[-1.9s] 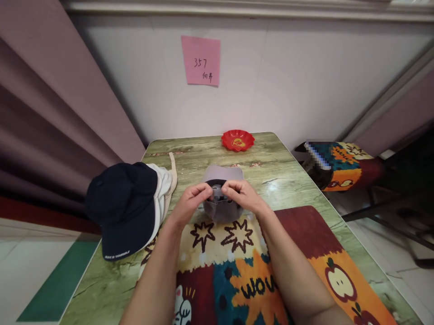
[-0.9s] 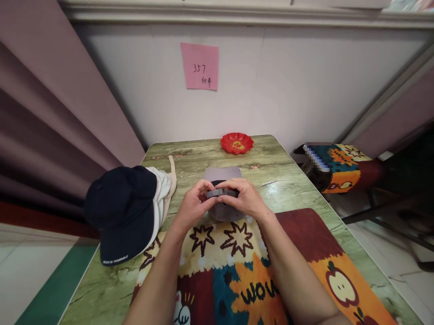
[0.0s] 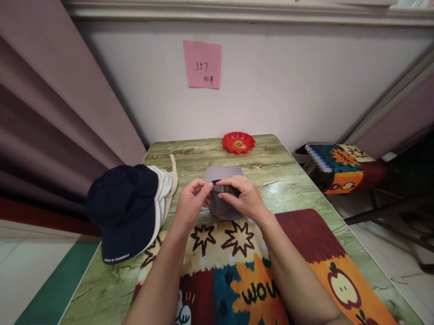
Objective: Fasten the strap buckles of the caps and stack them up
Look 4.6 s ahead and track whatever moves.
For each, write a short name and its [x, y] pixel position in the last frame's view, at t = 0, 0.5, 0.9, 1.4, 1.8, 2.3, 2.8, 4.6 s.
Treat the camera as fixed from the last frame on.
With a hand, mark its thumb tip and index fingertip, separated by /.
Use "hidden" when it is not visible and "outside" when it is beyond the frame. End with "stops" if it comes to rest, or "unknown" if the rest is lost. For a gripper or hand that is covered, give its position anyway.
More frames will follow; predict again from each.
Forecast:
left hand: [214, 185]/[209, 191] [218, 188]/[212, 192] [220, 190]/[218, 194] [219, 191]/[218, 194] [219, 195]/[215, 199] [195, 200]/[205, 182] [207, 201]/[212, 199] unknown
right hand: [219, 195]/[216, 187] [221, 194]/[216, 187] [219, 194]/[216, 188] [219, 196]/[215, 186] [223, 194]/[224, 199] [255, 195]/[245, 182] [247, 193]/[240, 193] [240, 181]/[244, 192]

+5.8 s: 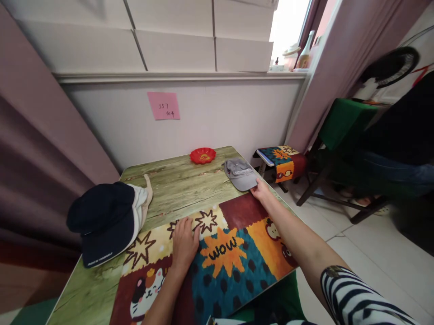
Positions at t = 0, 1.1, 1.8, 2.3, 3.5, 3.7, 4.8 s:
navy baseball cap: [103, 220] [103, 220] [107, 223] [109, 223] [190, 195] [201, 200] [188, 205]
left hand: [197, 227]/[193, 220] [195, 233]/[194, 223] [91, 196]/[78, 198] [88, 205]/[80, 204] [154, 172]/[155, 173] [158, 193]/[177, 192] [156, 195]/[169, 184]
right hand: [255, 177]/[254, 175] [200, 184]/[201, 181] [198, 190]/[198, 193] [199, 188]/[199, 191] [202, 171]/[191, 173] [206, 169]/[192, 172] [206, 176]/[196, 176]

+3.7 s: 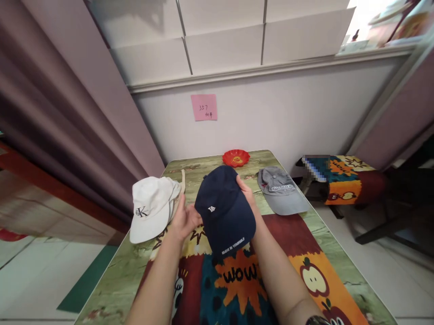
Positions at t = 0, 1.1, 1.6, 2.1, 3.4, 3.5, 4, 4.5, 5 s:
navy baseball cap: [224, 209] [211, 207] [217, 191] [215, 192] [214, 196] [213, 195] [215, 190] [213, 193] [220, 196]
left hand: [186, 192]/[203, 195] [186, 192]/[198, 183] [199, 190]/[207, 185] [203, 193]/[209, 188] [192, 186]/[201, 179] [194, 187]/[197, 183] [194, 188]/[193, 181] [195, 189]/[198, 183] [207, 201]/[209, 196]

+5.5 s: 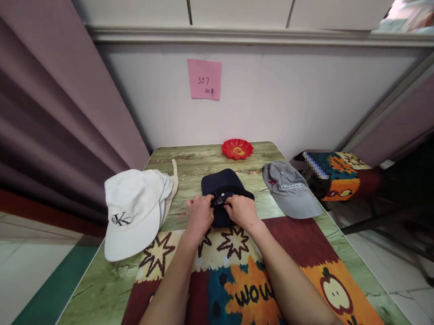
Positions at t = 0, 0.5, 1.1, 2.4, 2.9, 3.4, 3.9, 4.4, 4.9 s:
left hand: [209, 208]/[215, 201] [212, 196]/[214, 194] [218, 195]/[220, 191] [215, 193]/[210, 191] [214, 197]/[214, 193] [212, 194]/[210, 190] [212, 193]/[210, 190] [213, 194]/[212, 191] [217, 194]/[215, 191]
right hand: [226, 205]/[226, 206] [242, 179]/[237, 181] [224, 195]/[223, 196] [244, 178]/[240, 181] [246, 177]/[239, 178] [222, 196]/[221, 200] [224, 195]/[222, 200] [223, 197]/[221, 202] [224, 197]/[221, 197]

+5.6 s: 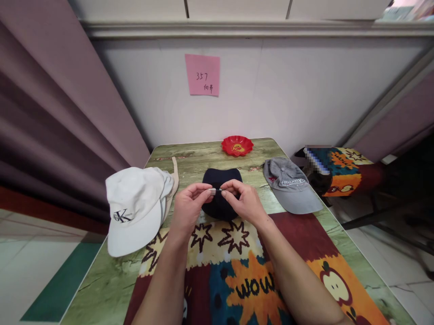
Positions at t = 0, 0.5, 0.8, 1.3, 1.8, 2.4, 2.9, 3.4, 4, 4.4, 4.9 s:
left hand: [214, 190]/[211, 188] [211, 191]/[209, 189] [212, 193]/[210, 190] [214, 192]/[212, 190] [209, 190]/[205, 188] [212, 194]/[208, 192] [215, 197]/[211, 198] [216, 196]/[211, 197] [216, 197]/[213, 190] [213, 197]/[214, 196] [219, 197]/[216, 202]
right hand: [224, 193]/[221, 192] [227, 192]/[225, 196] [227, 193]/[224, 197] [225, 192]/[221, 195] [229, 199]/[227, 197] [235, 187]/[229, 192] [237, 185]/[230, 189] [225, 196]/[225, 196] [218, 196]/[215, 196] [220, 196]/[218, 196] [226, 194]/[228, 200]

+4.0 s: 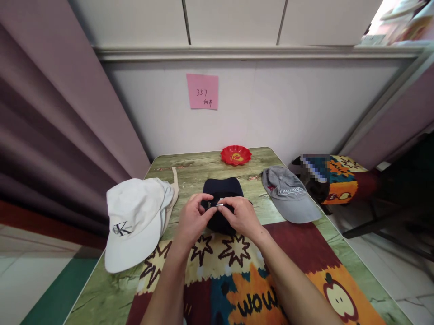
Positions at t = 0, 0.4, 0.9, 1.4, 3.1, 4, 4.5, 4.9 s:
navy baseball cap: [222, 203] [223, 204] [223, 205] [224, 205] [219, 207] [230, 203] [208, 191] [260, 162]
left hand: [217, 207]/[214, 201] [214, 208]/[215, 207] [219, 208]/[217, 213] [213, 210]/[210, 213] [187, 192]/[210, 192] [209, 196]/[219, 192] [190, 191]/[198, 182] [226, 207]/[226, 210]
right hand: [219, 207]/[216, 206] [221, 207]/[219, 207] [227, 204]/[229, 210] [236, 203]/[235, 207] [241, 186]/[233, 186] [253, 185]/[233, 186] [229, 193]/[224, 189] [280, 171]/[277, 168]

